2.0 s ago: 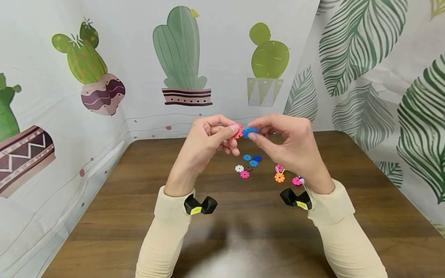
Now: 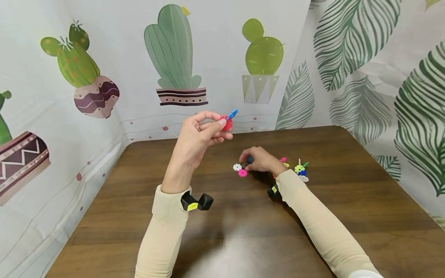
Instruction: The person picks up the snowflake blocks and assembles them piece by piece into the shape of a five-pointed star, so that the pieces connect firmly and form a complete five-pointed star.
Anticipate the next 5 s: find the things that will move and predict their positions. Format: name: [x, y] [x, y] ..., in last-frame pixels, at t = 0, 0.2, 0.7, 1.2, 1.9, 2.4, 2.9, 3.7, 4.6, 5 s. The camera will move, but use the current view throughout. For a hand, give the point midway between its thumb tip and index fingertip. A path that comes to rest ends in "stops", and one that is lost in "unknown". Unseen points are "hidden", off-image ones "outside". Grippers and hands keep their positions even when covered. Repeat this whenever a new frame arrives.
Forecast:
red snowflake block: [227, 124] [226, 124] [226, 125] [227, 129] [233, 132] [231, 131] [210, 122] [203, 119] [215, 123] [217, 122]
light blue snowflake block: [232, 114] [231, 115] [231, 115] [234, 119] [240, 121] [239, 121] [220, 117] [215, 120] [225, 126] [226, 125]
brown snowflake block: [243, 151] [242, 145] [239, 130] [240, 124] [240, 129] [240, 131] [220, 126] [213, 127] [222, 133] [224, 133]
white snowflake block: [237, 167] [237, 167] [237, 167] [237, 167] [237, 167] [237, 167] [237, 167] [238, 164] [237, 124] [238, 125]
left hand: [226, 122] [225, 122] [223, 123] [226, 126] [232, 129] [231, 128] [211, 117] [206, 119] [216, 124] [220, 123]
right hand: [244, 166] [242, 162] [240, 131] [243, 127] [241, 132] [241, 134] [244, 133] [239, 162] [241, 124] [241, 125]

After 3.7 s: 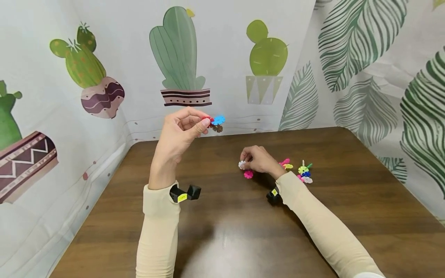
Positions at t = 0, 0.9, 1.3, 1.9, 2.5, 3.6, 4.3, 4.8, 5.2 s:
red snowflake block: [208, 120] [219, 124] [222, 123] [225, 124] [223, 123] [216, 130] [214, 129] [218, 130] [220, 131]
light blue snowflake block: [219, 120] [229, 127] [231, 126] [234, 128] [236, 125] [226, 129] [224, 128] [228, 130] [230, 131]
brown snowflake block: [218, 128] [226, 134] [228, 134] [232, 135] [233, 134] hidden hidden hidden hidden
white snowflake block: [242, 164] [241, 125] [242, 125] [244, 127] [244, 125] [236, 127] [235, 126] [238, 128] [241, 129]
orange, yellow and white snowflake block cluster: [281, 175] [281, 175] [281, 175] [281, 175] [281, 175] [281, 175] [274, 166] [278, 131] [274, 128]
left hand: [210, 120] [221, 124] [224, 124] [228, 125] [234, 122] [236, 129] [235, 129] [239, 130] [241, 131]
right hand: [242, 163] [245, 125] [245, 126] [245, 127] [246, 124] [280, 144] [277, 162] [280, 126] [274, 122]

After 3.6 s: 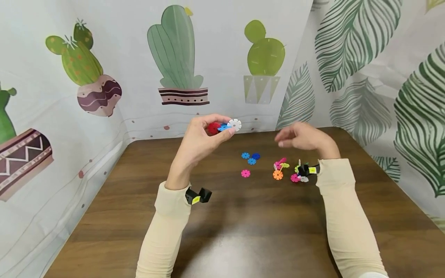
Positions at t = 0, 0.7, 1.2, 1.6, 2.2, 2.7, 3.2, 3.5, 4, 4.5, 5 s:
red snowflake block: [214, 128] [212, 128] [216, 129] [218, 130] [219, 131] [222, 134] [221, 135] [219, 133] [218, 132] [218, 130] [217, 128]
light blue snowflake block: [224, 127] [222, 127] [226, 129] [228, 130] [230, 131] [232, 134] [230, 135] [228, 133] [227, 131] [227, 129] [227, 127]
white snowflake block: [234, 125] [233, 125] [236, 127] [239, 127] [239, 128] [242, 133] [242, 136] [239, 134] [237, 131] [237, 129] [237, 127]
orange, yellow and white snowflake block cluster: [277, 174] [271, 164] [276, 129] [272, 125] [263, 126] [260, 130] [257, 127] [254, 126] [254, 124] stops
left hand: [234, 127] [233, 127] [237, 129] [238, 130] [240, 132] [244, 137] [244, 137] [242, 134] [241, 131] [241, 128] [241, 126]
right hand: [277, 143] [274, 161] [277, 125] [271, 121] [259, 125] [257, 128] [254, 127] [252, 127] [251, 124] stops

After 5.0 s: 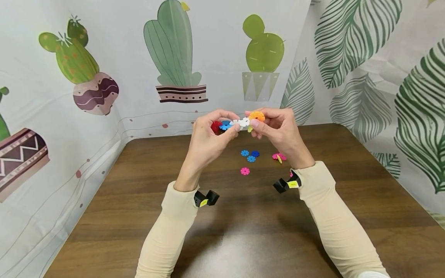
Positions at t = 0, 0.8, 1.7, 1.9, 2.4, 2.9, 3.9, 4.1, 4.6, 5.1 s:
red snowflake block: [216, 127] [215, 126] [251, 148] [260, 153] [266, 149] [259, 148] [235, 145] [234, 147] [233, 150] [233, 150]
light blue snowflake block: [225, 125] [224, 125] [243, 141] [257, 145] [262, 144] [256, 143] [232, 139] [231, 141] stops
white snowflake block: [236, 125] [234, 122] [247, 132] [253, 137] [254, 139] [251, 137] [229, 131] [229, 133] stops
orange, yellow and white snowflake block cluster: [252, 120] [249, 117] [243, 118] [241, 128] [241, 131] [238, 132] [217, 123] stops
pink snowflake block: [245, 171] [245, 171] [245, 171] [245, 171] [245, 171] [245, 171] [244, 171] [245, 170] [245, 151] [249, 131]
left hand: [240, 124] [239, 123] [245, 132] [242, 125] [242, 134] [240, 136] [219, 125] [220, 126] stops
right hand: [249, 119] [246, 118] [250, 120] [248, 126] [247, 129] [247, 125] [242, 172] [242, 171] [244, 150] [250, 132]

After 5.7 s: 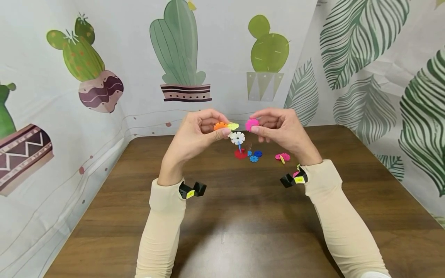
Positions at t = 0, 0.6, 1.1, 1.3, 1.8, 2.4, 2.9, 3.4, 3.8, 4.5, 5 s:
red snowflake block: [241, 154] [244, 156] [242, 157] [243, 158] [245, 159] [241, 156] [245, 152] [254, 158] [266, 155] stops
light blue snowflake block: [240, 148] [242, 150] [242, 151] [243, 153] [245, 154] [242, 151] [245, 146] [250, 153] [258, 153] stops
brown snowflake block: [249, 147] [251, 150] [249, 151] hidden hidden hidden hidden hidden hidden [261, 146] [262, 147]
white snowflake block: [238, 138] [241, 140] [241, 142] [243, 143] [244, 145] [241, 143] [244, 138] [247, 145] [252, 147] [247, 145] [248, 146]
orange, yellow and white snowflake block cluster: [227, 127] [230, 129] [231, 130] [233, 130] [234, 135] [233, 133] [234, 128] [234, 142] [237, 149] [232, 146] [233, 147]
pink snowflake block: [252, 125] [249, 127] [248, 130] [249, 129] [249, 134] [246, 131] [247, 125] [245, 132] [244, 137] [239, 135] [240, 135]
left hand: [230, 130] [235, 132] [237, 133] [238, 133] [238, 138] [237, 136] [238, 131] [242, 132] [243, 138] [239, 135] [240, 136]
right hand: [252, 126] [250, 126] [248, 130] [248, 130] [248, 135] [245, 132] [253, 130] [251, 136] [250, 138] [277, 144] [280, 159]

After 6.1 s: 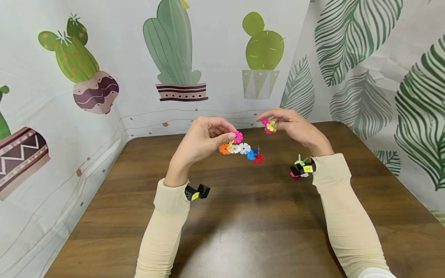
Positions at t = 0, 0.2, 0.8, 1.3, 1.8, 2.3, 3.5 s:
red snowflake block: [259, 159] [258, 160] [258, 160] [260, 162] [260, 162] [262, 163] [270, 161]
light blue snowflake block: [251, 155] [251, 155] [251, 156] [252, 157] [252, 157] [254, 159] [261, 158]
brown snowflake block: [259, 151] [258, 150] [259, 152] [261, 153] [260, 153] [262, 156] [268, 152]
white snowflake block: [245, 148] [244, 149] [245, 149] [247, 151] [247, 151] [248, 153] [254, 152]
orange, yellow and white snowflake block cluster: [229, 148] [229, 148] [230, 149] [231, 149] [231, 149] [233, 151] [239, 155]
pink snowflake block: [238, 137] [238, 137] [239, 138] [240, 139] [240, 139] [242, 141] [246, 142]
pink and yellow snowflake block cluster: [268, 125] [269, 127] [267, 123] [266, 119] [265, 121] [261, 123] [254, 129]
left hand: [237, 138] [237, 138] [238, 138] [240, 139] [240, 139] [243, 141] [244, 144]
right hand: [268, 122] [268, 124] [265, 121] [260, 117] [263, 122] [260, 121] [255, 125]

